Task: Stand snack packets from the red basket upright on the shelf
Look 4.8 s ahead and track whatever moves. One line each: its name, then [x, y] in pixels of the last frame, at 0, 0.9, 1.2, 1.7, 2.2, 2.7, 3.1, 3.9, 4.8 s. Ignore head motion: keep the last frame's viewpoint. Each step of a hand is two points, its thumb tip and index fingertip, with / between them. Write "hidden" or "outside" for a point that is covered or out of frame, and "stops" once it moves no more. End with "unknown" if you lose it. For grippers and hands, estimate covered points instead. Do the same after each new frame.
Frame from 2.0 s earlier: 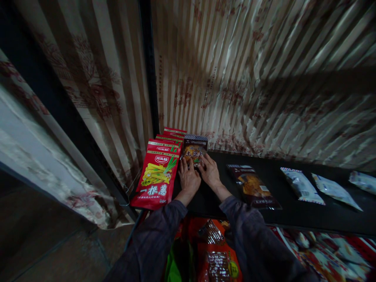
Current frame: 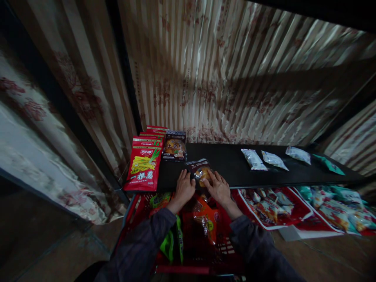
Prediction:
brown potato slice packet with checkered edge: [202, 175] [192, 182] [187, 184] [189, 192] [188, 193] [192, 191] [192, 188] stops
left hand: [192, 180]/[190, 173] [186, 196]/[182, 186] [187, 194]/[183, 188] [183, 193]/[182, 187] [178, 188]/[181, 190] [183, 193]/[183, 191] [186, 195]/[186, 195] [180, 190]/[182, 187] [182, 192]/[188, 187]
right hand: [204, 180]/[208, 171] [195, 195]/[199, 181] [195, 198]/[196, 186] [200, 192]/[202, 188] [199, 194]/[202, 190] [203, 190]/[206, 190] [204, 190]/[205, 190] [203, 191]/[205, 194] [200, 195]/[197, 185]

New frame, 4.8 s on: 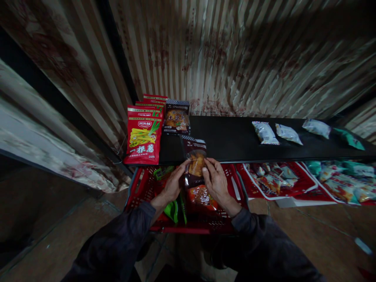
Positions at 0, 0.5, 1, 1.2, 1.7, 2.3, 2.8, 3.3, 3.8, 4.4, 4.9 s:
brown potato slice packet with checkered edge: [194, 161] [196, 160] [199, 161] [200, 161] [202, 162] [199, 164] [195, 166] [194, 168] [193, 169] [197, 174] [201, 169]
left hand: [185, 165]/[191, 160] [194, 174]/[194, 159] [194, 173]/[198, 161] [193, 174]/[199, 162] [192, 175]/[190, 162] [189, 166]/[189, 168] [184, 162]/[186, 166] [183, 161]/[185, 167] [179, 164]/[180, 171] [183, 167]/[185, 172] [188, 175]/[188, 175]
right hand: [204, 168]/[201, 159] [201, 171]/[202, 158] [203, 171]/[200, 156] [203, 171]/[204, 156] [209, 166]/[207, 158] [208, 162]/[200, 165] [204, 164]/[201, 167] [203, 167]/[201, 169] [206, 163]/[202, 167] [212, 158]/[214, 163] [215, 154]/[217, 160]

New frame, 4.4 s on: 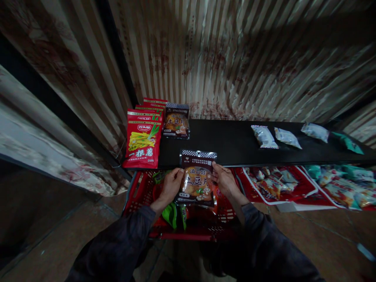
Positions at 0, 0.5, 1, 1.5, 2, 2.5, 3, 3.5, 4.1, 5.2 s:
brown potato slice packet with checkered edge: [197, 178] [200, 173] [197, 164] [188, 155] [188, 150] [177, 139] [175, 136] [175, 139] [175, 141] [176, 143]
left hand: [183, 171]/[185, 176] [187, 179]/[187, 179] [185, 171]/[186, 170] [178, 164]/[180, 163] [174, 162]/[175, 156] [171, 158]/[170, 144] [171, 157]/[169, 143] [170, 157]/[171, 145] [171, 160]/[171, 148] [174, 162]/[173, 149]
right hand: [211, 162]/[213, 167] [214, 158]/[217, 164] [211, 161]/[208, 164] [203, 169]/[199, 169] [199, 163]/[195, 166] [189, 149]/[187, 153] [185, 144]/[184, 149] [188, 148]/[187, 150] [189, 150]/[187, 150] [187, 145]/[186, 144]

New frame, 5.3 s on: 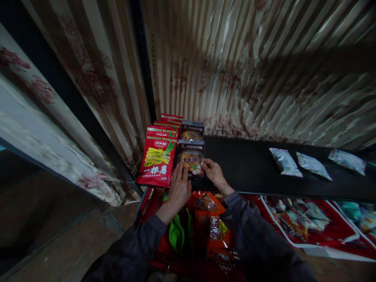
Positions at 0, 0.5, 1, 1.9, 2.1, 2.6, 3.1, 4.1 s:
left hand: [187, 181]/[187, 168] [187, 182]/[188, 166] [186, 180]/[187, 166] [192, 152]/[189, 143] [193, 150]/[189, 142] [194, 144]/[190, 137] [194, 144]/[190, 139] [194, 140]/[191, 139]
right hand: [201, 163]/[199, 162] [201, 160]/[200, 159] [202, 163]/[201, 160] [202, 142]/[201, 143] [200, 141]/[199, 144] [200, 139]/[201, 136] [200, 142]/[199, 139] [200, 140]/[199, 143]

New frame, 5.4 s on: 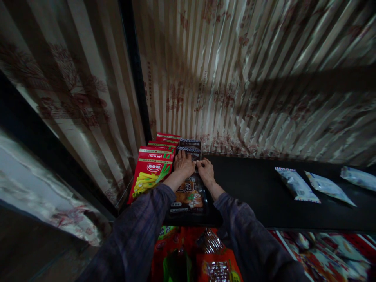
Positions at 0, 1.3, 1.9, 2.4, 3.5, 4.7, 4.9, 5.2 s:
brown potato slice packet with checkered edge: [189, 192] [190, 194] [189, 196] [190, 197] [187, 189] [188, 182] stops
left hand: [194, 161]/[189, 154] [194, 164]/[190, 155] [195, 164]/[191, 155] [195, 164]/[191, 156] [189, 215]/[190, 194] [186, 208]/[188, 189] stops
right hand: [198, 161]/[197, 164] [198, 161]/[198, 159] [196, 153]/[199, 150] [196, 155]/[196, 152] [194, 192]/[194, 179] [193, 187]/[193, 175] stops

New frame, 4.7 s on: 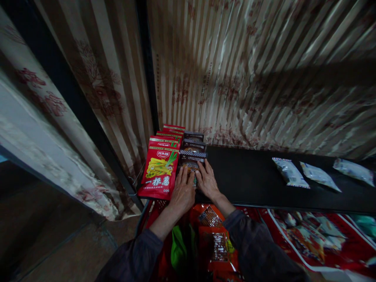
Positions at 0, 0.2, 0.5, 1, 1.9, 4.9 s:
orange snack packet: [214, 238] [214, 238] [214, 238] [214, 238] [208, 223] [203, 215]
left hand: [190, 188]/[193, 173] [190, 188]/[192, 173] [190, 188]/[193, 173] [198, 193]/[202, 181] [201, 241]/[201, 228] [208, 244]/[206, 226]
right hand: [196, 171]/[197, 162] [196, 172]/[197, 161] [195, 173]/[196, 162] [215, 195]/[211, 181] [212, 235]/[205, 224] [224, 237]/[214, 220]

